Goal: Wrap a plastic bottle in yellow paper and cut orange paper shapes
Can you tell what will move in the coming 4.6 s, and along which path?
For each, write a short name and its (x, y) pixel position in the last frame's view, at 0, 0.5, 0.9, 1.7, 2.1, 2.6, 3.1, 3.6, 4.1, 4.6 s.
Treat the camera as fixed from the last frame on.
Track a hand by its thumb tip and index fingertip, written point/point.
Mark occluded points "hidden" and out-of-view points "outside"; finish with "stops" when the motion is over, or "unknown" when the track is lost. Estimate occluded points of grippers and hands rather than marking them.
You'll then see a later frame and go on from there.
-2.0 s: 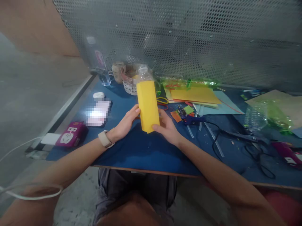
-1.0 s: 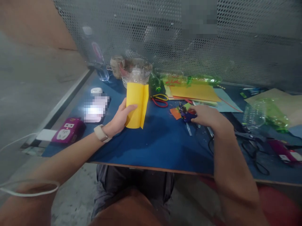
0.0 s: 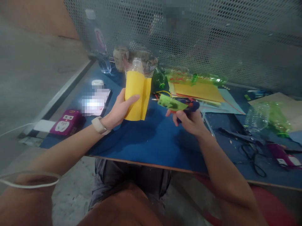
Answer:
plastic bottle wrapped in yellow paper: (137, 92) (137, 91) (137, 91) (141, 94) (143, 98) (142, 97) (144, 98) (146, 100) (142, 96) (143, 97)
blue and green hot glue gun: (178, 105) (163, 114) (162, 116) (168, 108) (173, 104) (170, 109) (175, 101) (178, 99) (189, 95) (187, 114)
left hand: (140, 94)/(136, 91) (142, 94)/(134, 92) (142, 95)/(134, 92) (145, 99)/(138, 95) (148, 102)/(140, 98) (147, 101)/(139, 97) (149, 103)/(141, 98) (149, 107)/(142, 101) (146, 100)/(141, 94) (146, 102)/(141, 95)
right hand: (176, 108)/(170, 114) (161, 118)/(167, 124) (158, 118)/(169, 122) (163, 112)/(173, 118) (166, 107)/(176, 118) (163, 111)/(172, 119) (167, 105)/(177, 115) (170, 102)/(175, 110) (184, 102)/(185, 96) (193, 119)/(193, 111)

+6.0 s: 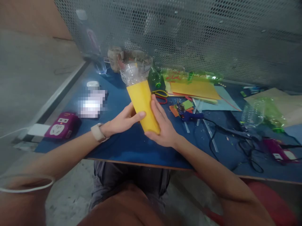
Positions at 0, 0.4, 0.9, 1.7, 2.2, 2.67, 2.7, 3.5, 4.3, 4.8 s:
plastic bottle wrapped in yellow paper: (142, 103) (137, 103) (141, 107) (147, 102) (150, 96) (153, 93) (152, 94) (148, 98) (155, 99) (151, 102)
left hand: (145, 113)/(150, 102) (134, 97)/(134, 94) (145, 118)/(140, 93) (150, 122)/(150, 105) (149, 121)/(149, 102) (150, 123)/(150, 105) (150, 123)/(150, 104) (151, 120)/(149, 103) (151, 125)/(147, 100) (149, 123)/(148, 104)
right hand: (144, 135)/(153, 99) (143, 128)/(142, 109) (141, 130)/(152, 96) (141, 131)/(148, 98) (140, 130)/(151, 98) (143, 129)/(148, 98) (142, 129)/(148, 98) (144, 128)/(147, 103) (142, 129)/(147, 109) (150, 118)/(155, 113)

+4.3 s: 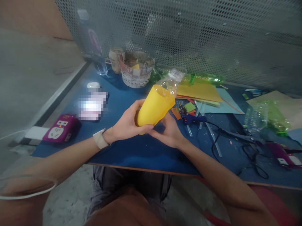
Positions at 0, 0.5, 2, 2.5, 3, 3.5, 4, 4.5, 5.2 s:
plastic bottle wrapped in yellow paper: (158, 102) (154, 106) (146, 103) (144, 100) (140, 97) (137, 95) (133, 87) (134, 87) (137, 90)
blue and green hot glue gun: (190, 118) (190, 118) (190, 118) (190, 116) (188, 101) (174, 111) (169, 114) (161, 115) (161, 117)
left hand: (154, 129)/(150, 103) (152, 127)/(151, 107) (147, 113)/(145, 105) (145, 110)/(142, 103) (143, 102)/(140, 98) (139, 98)/(135, 97) (134, 92)/(134, 91) (135, 92)/(137, 91) (138, 95)/(139, 92)
right hand: (144, 133)/(149, 113) (153, 122)/(158, 116) (184, 109)/(182, 106) (192, 120)/(189, 115) (180, 108)/(181, 103) (167, 115)/(167, 120) (163, 118)/(167, 124) (158, 121)/(169, 127) (158, 122)/(165, 126)

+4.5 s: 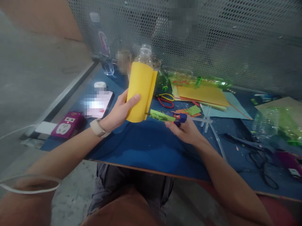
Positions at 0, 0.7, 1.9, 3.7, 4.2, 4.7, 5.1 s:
plastic bottle wrapped in yellow paper: (141, 88) (144, 90) (148, 96) (151, 100) (153, 104) (146, 98) (143, 98)
blue and green hot glue gun: (168, 117) (167, 119) (180, 110) (189, 105) (191, 102) (192, 108) (190, 116)
left hand: (142, 93)/(143, 92) (144, 95)/(145, 93) (149, 102)/(149, 98) (148, 108)/(151, 101) (150, 112)/(153, 105) (149, 108)/(145, 98) (151, 110)/(146, 101)
right hand: (162, 123)/(173, 129) (163, 123)/(169, 128) (171, 112)/(185, 126) (179, 106)/(188, 124) (180, 105)/(182, 111) (191, 115)/(189, 106) (186, 117)/(182, 108)

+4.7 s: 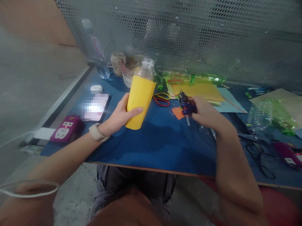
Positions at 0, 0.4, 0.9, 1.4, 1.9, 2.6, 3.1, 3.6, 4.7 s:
plastic bottle wrapped in yellow paper: (141, 98) (137, 98) (135, 102) (138, 107) (140, 113) (143, 111) (144, 110) (142, 106) (151, 116)
blue and green hot glue gun: (186, 105) (185, 113) (190, 116) stops
left hand: (144, 107)/(140, 98) (145, 109)/(141, 101) (147, 118)/(145, 106) (139, 123)/(146, 100) (141, 135)/(150, 104) (137, 130)/(143, 97) (139, 123)/(141, 95) (148, 112)/(148, 101) (159, 125)/(156, 104)
right hand: (186, 112)/(184, 103) (181, 114)/(177, 106) (141, 133)/(149, 110) (160, 125)/(159, 103) (162, 131)/(161, 106) (165, 123)/(160, 106) (165, 124)/(162, 101) (154, 124)/(157, 106) (151, 134)/(162, 100)

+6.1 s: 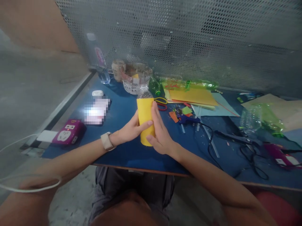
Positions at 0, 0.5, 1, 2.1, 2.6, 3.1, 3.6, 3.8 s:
plastic bottle wrapped in yellow paper: (146, 118) (155, 131) (148, 118) (131, 101) (148, 109) (118, 81) (125, 86) (126, 85)
left hand: (152, 120)/(153, 109) (162, 139)/(162, 120) (153, 122)/(152, 110) (136, 104)/(137, 101) (151, 124)/(146, 106) (129, 91)/(118, 82) (130, 100)/(124, 87) (129, 101)/(123, 89)

